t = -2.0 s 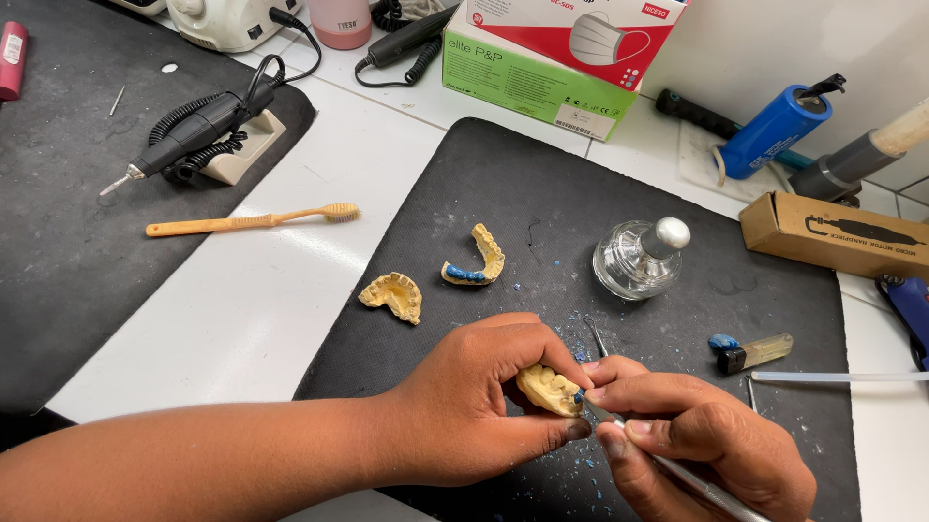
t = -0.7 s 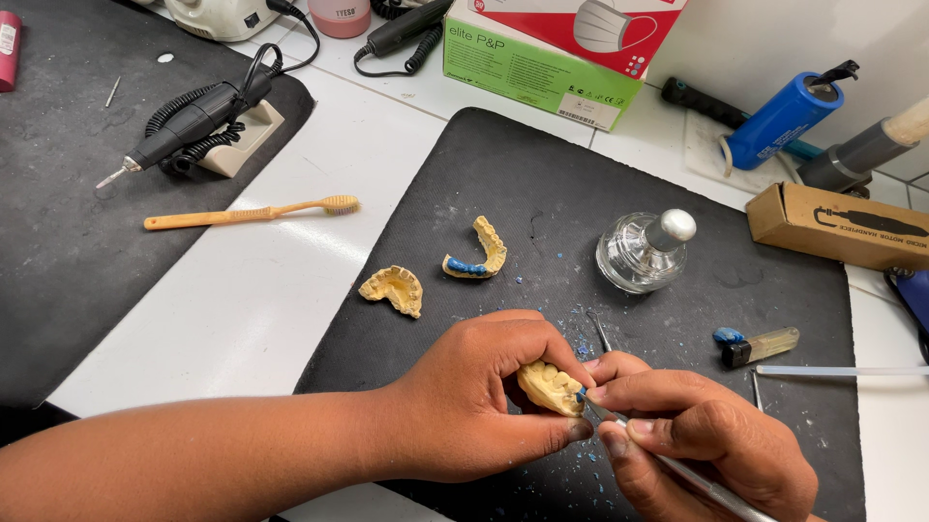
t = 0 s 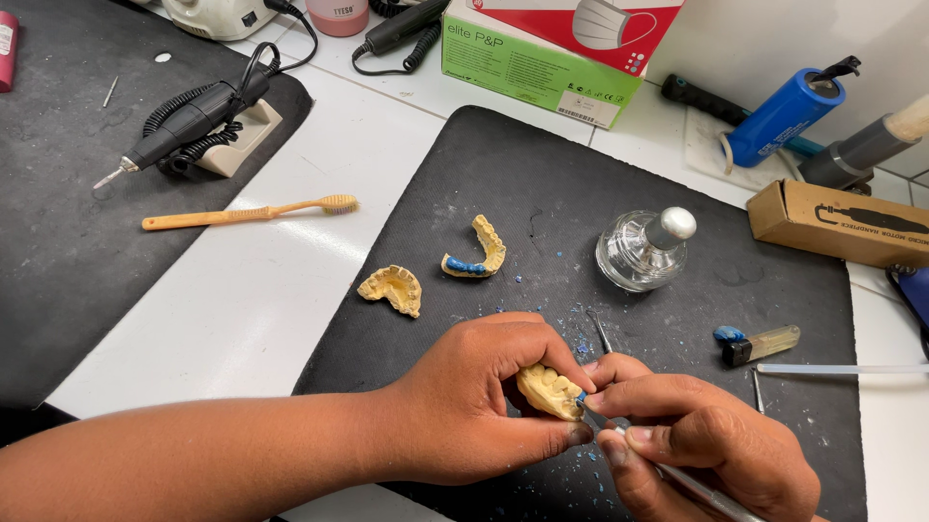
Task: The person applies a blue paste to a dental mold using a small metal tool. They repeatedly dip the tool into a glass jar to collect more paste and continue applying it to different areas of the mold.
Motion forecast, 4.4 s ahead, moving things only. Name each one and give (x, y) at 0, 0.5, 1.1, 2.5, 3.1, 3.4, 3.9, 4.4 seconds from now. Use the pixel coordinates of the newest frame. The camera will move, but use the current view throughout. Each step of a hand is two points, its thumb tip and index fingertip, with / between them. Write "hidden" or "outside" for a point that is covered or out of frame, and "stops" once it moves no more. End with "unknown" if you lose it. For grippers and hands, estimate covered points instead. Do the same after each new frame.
silver-handled craft knife: (684, 479) (687, 472) (683, 473) (707, 464) (699, 472) (693, 466) stops
left hand: (570, 440)/(573, 394) (572, 439)/(575, 397) (572, 439)/(572, 396) (566, 452)/(605, 383) (568, 435)/(591, 352) (567, 451)/(562, 387) stops
right hand: (605, 426)/(644, 447) (614, 423)/(652, 446) (610, 427)/(644, 444) (621, 420)/(657, 405) (622, 438)/(658, 437) (622, 436)/(650, 441) stops

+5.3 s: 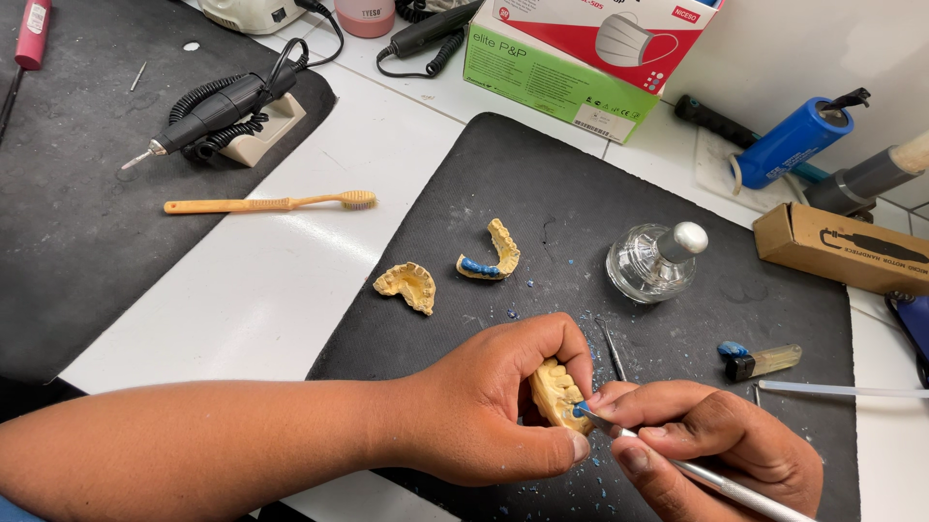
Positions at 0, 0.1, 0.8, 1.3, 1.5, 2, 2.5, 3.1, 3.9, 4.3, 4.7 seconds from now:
yellow dental mold with one blue wax tooth: (560, 397) (560, 398) (558, 395) (558, 395) (559, 395) (558, 399) (567, 398) (568, 373) (560, 350) (558, 379) (561, 382)
silver-handled craft knife: (700, 473) (699, 475) (694, 472) (695, 468) (694, 469) (691, 476) (763, 441) (676, 371) (653, 344) stops
double-ended metal wax carver: (758, 400) (758, 400) (758, 400) (758, 400) (758, 400) (758, 400) hidden hidden (792, 521) (804, 501) outside
left hand: (578, 451)/(576, 392) (578, 451)/(576, 392) (578, 449)/(575, 390) (578, 447)/(575, 391) (579, 448)/(576, 392) (577, 451)/(574, 395) (575, 445)/(579, 389) (591, 416)/(590, 365) (571, 395)/(607, 312) (596, 450)/(570, 339) (585, 405)/(597, 361)
right hand: (625, 439)/(653, 456) (625, 440)/(651, 461) (620, 436)/(648, 457) (625, 434)/(653, 455) (625, 435)/(653, 456) (616, 439)/(645, 462) (688, 409)/(696, 420) (675, 368)/(676, 381) (766, 480)/(817, 487) (782, 498)/(803, 506) outside

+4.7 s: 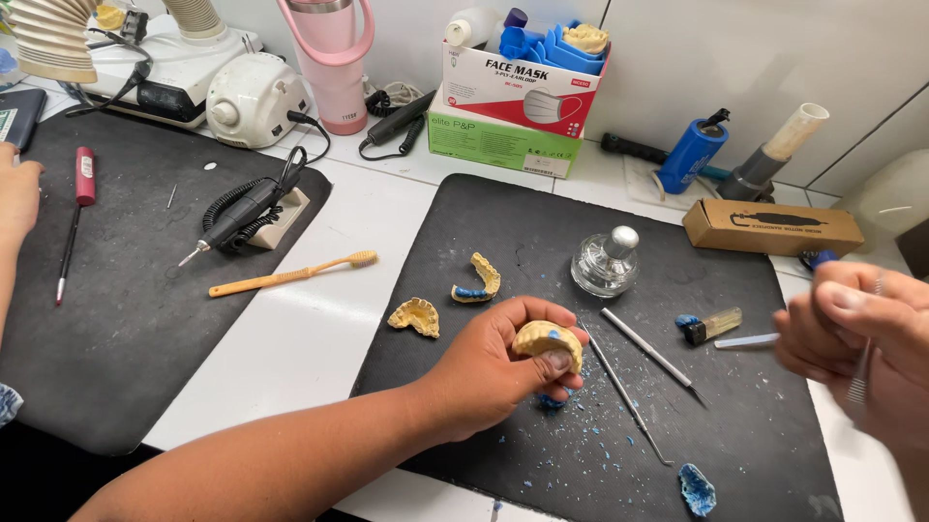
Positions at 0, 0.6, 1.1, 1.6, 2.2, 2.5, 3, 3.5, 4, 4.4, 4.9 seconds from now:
yellow dental mold with one blue wax tooth: (549, 342) (528, 326) (531, 318) (525, 325) (531, 328) stops
double-ended metal wax carver: (864, 362) (667, 300) (623, 329) (626, 349) (624, 352) (620, 356) (623, 354) (625, 348) (626, 356) (622, 359) (620, 362)
left hand: (568, 352)/(572, 323) (561, 340)/(573, 310) (549, 347)/(564, 270) (569, 359)/(553, 311) (564, 354)/(540, 314) (565, 357)/(540, 317) (563, 352)/(540, 316) (561, 356)/(542, 311) stops
right hand: (847, 284)/(855, 331) (650, 283)/(635, 298) (593, 329)/(605, 317) (605, 351)/(602, 334) (592, 358)/(607, 342) (585, 365)/(598, 344) (583, 353)/(601, 341) (587, 351)/(609, 347) (589, 358)/(609, 350) (583, 363)/(601, 347) (584, 366)/(601, 350)

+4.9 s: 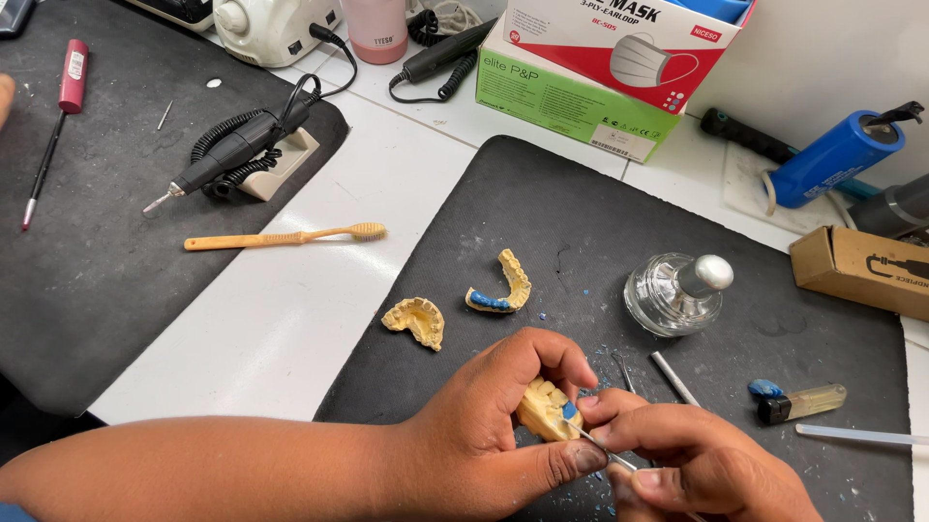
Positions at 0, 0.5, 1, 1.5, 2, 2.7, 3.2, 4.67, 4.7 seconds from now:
yellow dental mold with one blue wax tooth: (549, 412) (551, 414) (552, 415) (550, 415) (552, 418) (555, 427) (553, 426) (555, 388) (555, 386)
double-ended metal wax carver: (672, 497) (675, 494) (681, 486) (681, 486) (682, 489) (682, 493) (690, 490) (621, 483) (622, 484)
left hand: (592, 466)/(582, 384) (590, 470)/(582, 387) (594, 472)/(588, 389) (596, 472)/(590, 387) (597, 478)/(589, 390) (592, 483)/(581, 401) (600, 496)/(598, 386) (526, 383)/(606, 321) (526, 392)/(608, 321)
right hand: (614, 472)/(646, 468) (636, 480)/(655, 471) (628, 478)/(652, 462) (626, 459)/(661, 458) (637, 479)/(669, 479) (646, 486)/(667, 482) (645, 472)/(674, 465) (549, 466)/(560, 441) (550, 465)/(559, 437)

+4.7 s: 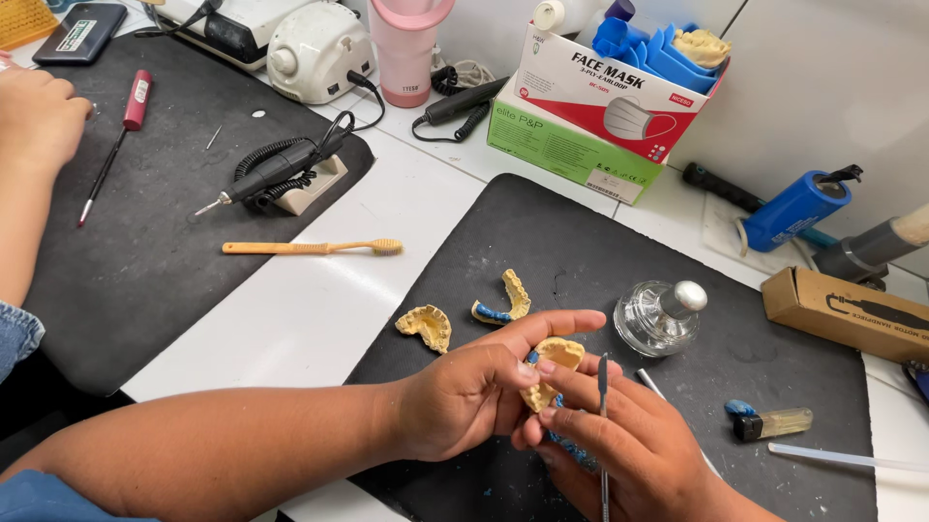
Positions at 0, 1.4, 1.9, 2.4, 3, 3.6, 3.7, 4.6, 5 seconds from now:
yellow dental mold with one blue wax tooth: (549, 373) (521, 355) (524, 373) (530, 403) (577, 367) (564, 368) (571, 365) (560, 386) (560, 390)
double-ended metal wax carver: (604, 457) (622, 431) (619, 445) (611, 464) (630, 436) (736, 441) (732, 426) (726, 450) (722, 451)
left hand: (525, 372)/(595, 323) (559, 389)/(531, 336) (559, 397)/(569, 370) (561, 428)/(575, 395) (562, 391)/(606, 327) (564, 428)/(574, 322) (570, 428)/(573, 318) (571, 439)/(556, 344) (569, 439)/(554, 348)
right hand: (543, 446)/(551, 413) (562, 413)/(583, 389) (560, 415)/(587, 383) (556, 432)/(578, 401) (572, 410)/(601, 383) (725, 393)/(668, 368) (708, 392)/(676, 362) (637, 414)/(653, 415) (636, 417)/(652, 415)

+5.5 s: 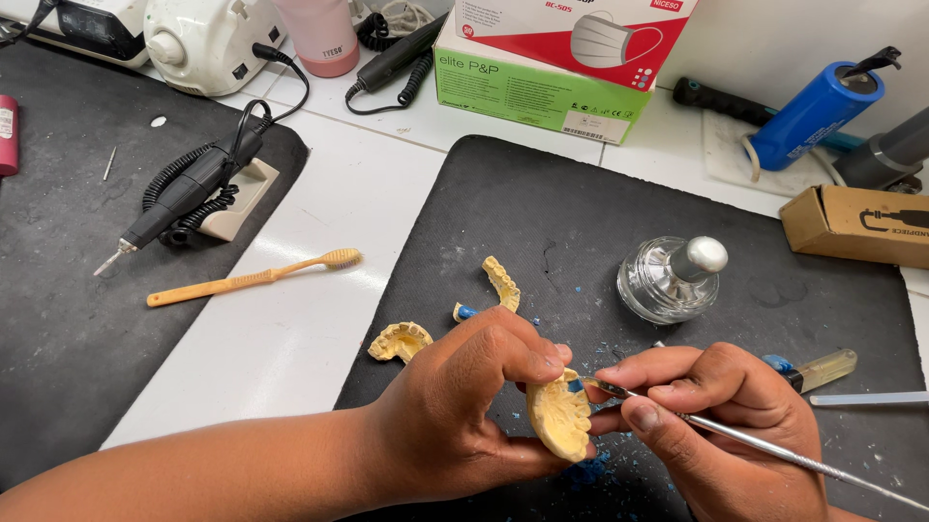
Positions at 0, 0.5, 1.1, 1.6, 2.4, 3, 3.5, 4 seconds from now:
yellow dental mold with one blue wax tooth: (559, 415) (557, 417) (551, 390) (555, 397) (554, 407) (554, 410) (553, 473) (533, 341)
double-ended metal wax carver: (755, 442) (752, 439) (764, 428) (742, 462) (734, 476) (737, 471) (751, 394) (775, 421)
left hand: (582, 464)/(543, 371) (580, 457)/(547, 369) (567, 447)/(558, 338) (566, 459)/(585, 340) (570, 462)/(570, 358) (565, 460)/(572, 356) (559, 463)/(583, 428) (550, 394)/(549, 284)
right hand: (650, 411)/(668, 412) (651, 410)/(669, 411) (678, 393)/(678, 374) (649, 423)/(666, 424) (632, 445)/(647, 439) (620, 439)/(643, 436) (648, 372)/(658, 364) (665, 401)/(672, 388)

